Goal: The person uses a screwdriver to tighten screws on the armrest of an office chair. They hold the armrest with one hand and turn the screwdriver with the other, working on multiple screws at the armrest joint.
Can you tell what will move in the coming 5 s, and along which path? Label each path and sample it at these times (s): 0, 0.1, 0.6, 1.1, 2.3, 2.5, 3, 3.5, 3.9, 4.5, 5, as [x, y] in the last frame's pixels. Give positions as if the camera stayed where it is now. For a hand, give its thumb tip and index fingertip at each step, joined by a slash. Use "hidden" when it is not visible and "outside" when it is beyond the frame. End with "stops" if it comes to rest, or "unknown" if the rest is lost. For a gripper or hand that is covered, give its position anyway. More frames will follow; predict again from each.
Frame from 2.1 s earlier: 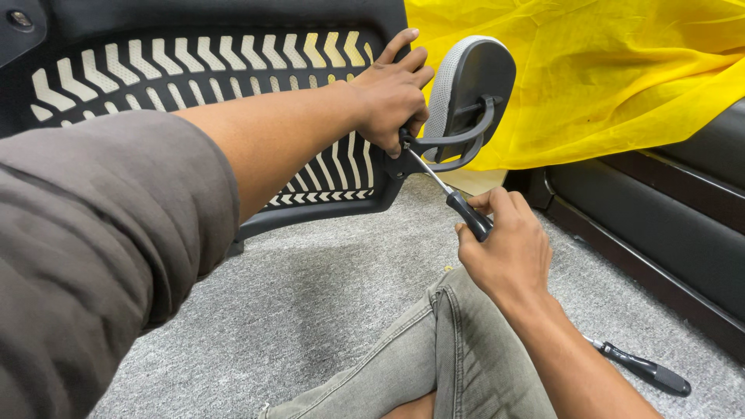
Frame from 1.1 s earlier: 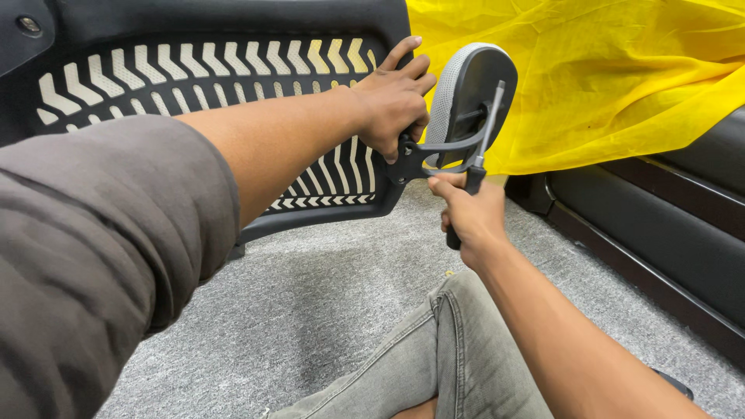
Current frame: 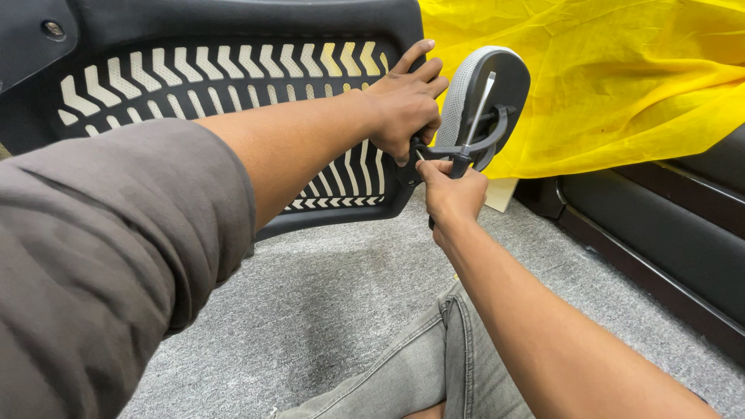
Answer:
black-handled flathead screwdriver: [462, 162] [465, 164] [497, 192] [559, 259] [558, 312] [559, 306] [525, 248] [451, 242] [446, 234] stops
small metal screw: [420, 156] [423, 157] [449, 183] [512, 249] hidden hidden hidden hidden hidden hidden hidden
left hand: [400, 163]/[419, 142] [398, 165]/[419, 142] [399, 153]/[418, 141] [400, 143]/[425, 140] [423, 149]/[424, 139] [422, 151]/[432, 138] [393, 169]/[424, 144] stops
right hand: [420, 165]/[426, 171] [422, 168]/[428, 172] [454, 194]/[458, 200] [516, 260]/[520, 269] [529, 319]/[540, 334] [535, 315]/[541, 329] [514, 268]/[502, 261] [445, 256]/[443, 266] [446, 257]/[441, 241] stops

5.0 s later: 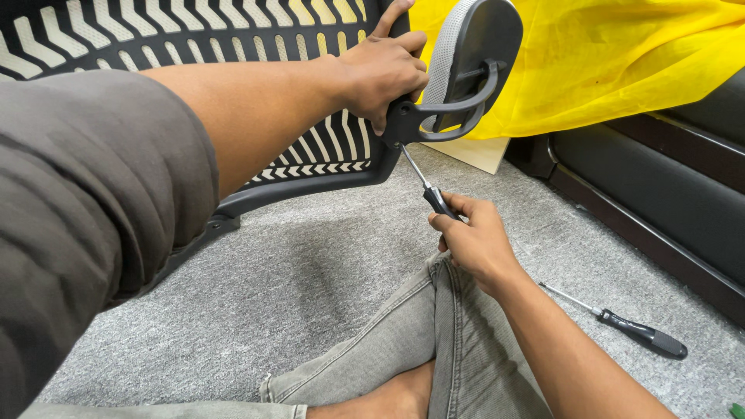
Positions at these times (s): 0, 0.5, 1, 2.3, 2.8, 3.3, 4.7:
gray padded chair rest with black bracket: [470, 66] [470, 67] [468, 65] [458, 97] [458, 97] [470, 91] [467, 60]
left hand: [375, 133]/[403, 103] [374, 133]/[401, 103] [412, 120]/[405, 91] [390, 142]/[389, 173] [395, 109]/[411, 155] [451, 134]/[453, 93] [428, 118]/[394, 81]
right hand: [433, 218]/[430, 203] [432, 219]/[432, 196] [435, 208]/[428, 197] [444, 195]/[433, 205] [445, 192]/[433, 203] [446, 196]/[435, 207] [440, 203]/[427, 207]

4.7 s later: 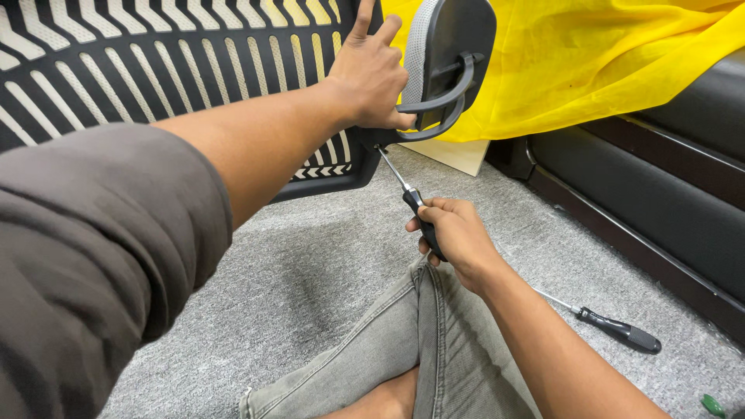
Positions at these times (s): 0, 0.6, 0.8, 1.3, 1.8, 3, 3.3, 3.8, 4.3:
right hand: [423, 210]/[410, 213] [436, 214]/[422, 215] [438, 212]/[425, 213] [436, 217]/[421, 219] [442, 212]/[425, 214] [436, 207]/[423, 213] stops

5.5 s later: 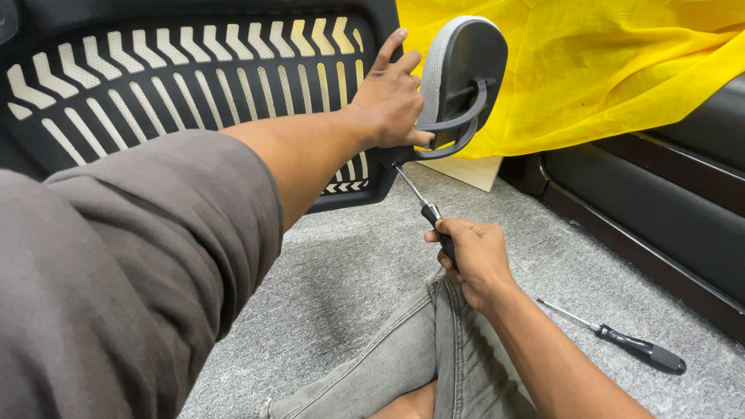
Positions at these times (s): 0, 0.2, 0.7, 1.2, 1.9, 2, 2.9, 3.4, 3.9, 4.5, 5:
right hand: [441, 224]/[431, 237] [438, 228]/[435, 238] [434, 234]/[423, 222] [424, 231]/[420, 244] [444, 220]/[437, 222] [449, 219]/[433, 224] [446, 225]/[437, 231] [437, 233]/[435, 232] [434, 233]/[424, 219] [425, 237]/[433, 219] [435, 214]/[417, 225]

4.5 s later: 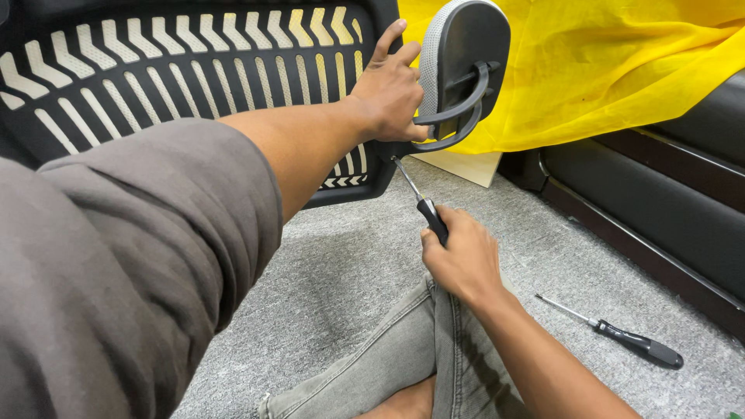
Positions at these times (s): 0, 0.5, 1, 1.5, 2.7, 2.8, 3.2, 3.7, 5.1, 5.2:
right hand: [427, 233]/[436, 215] [437, 209]/[419, 220] [433, 224]/[418, 215] [440, 214]/[430, 218] [425, 232]/[432, 216] [429, 233]/[433, 209] [448, 196]/[437, 216] [431, 231]/[431, 202] [443, 218]/[424, 226] [431, 224]/[422, 230]

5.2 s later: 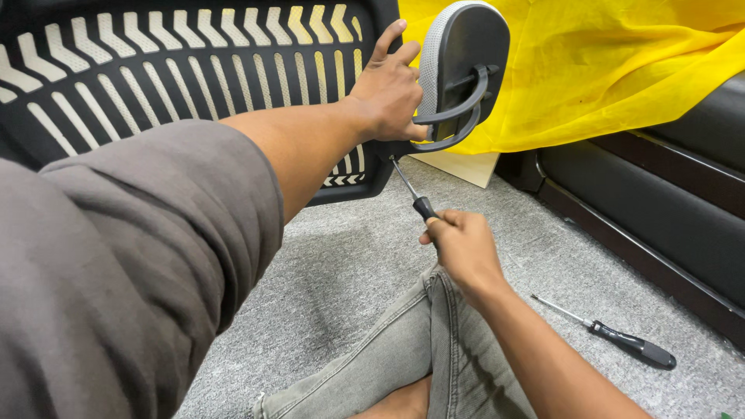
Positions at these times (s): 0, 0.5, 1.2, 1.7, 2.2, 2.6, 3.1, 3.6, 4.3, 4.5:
right hand: [431, 225]/[422, 230] [445, 223]/[440, 218] [434, 233]/[445, 209] [446, 212]/[437, 203] [437, 231]/[443, 215] [433, 230]/[432, 215] [430, 236]/[440, 225] [442, 229]/[446, 211] [456, 215]/[434, 224] [455, 212]/[434, 222]

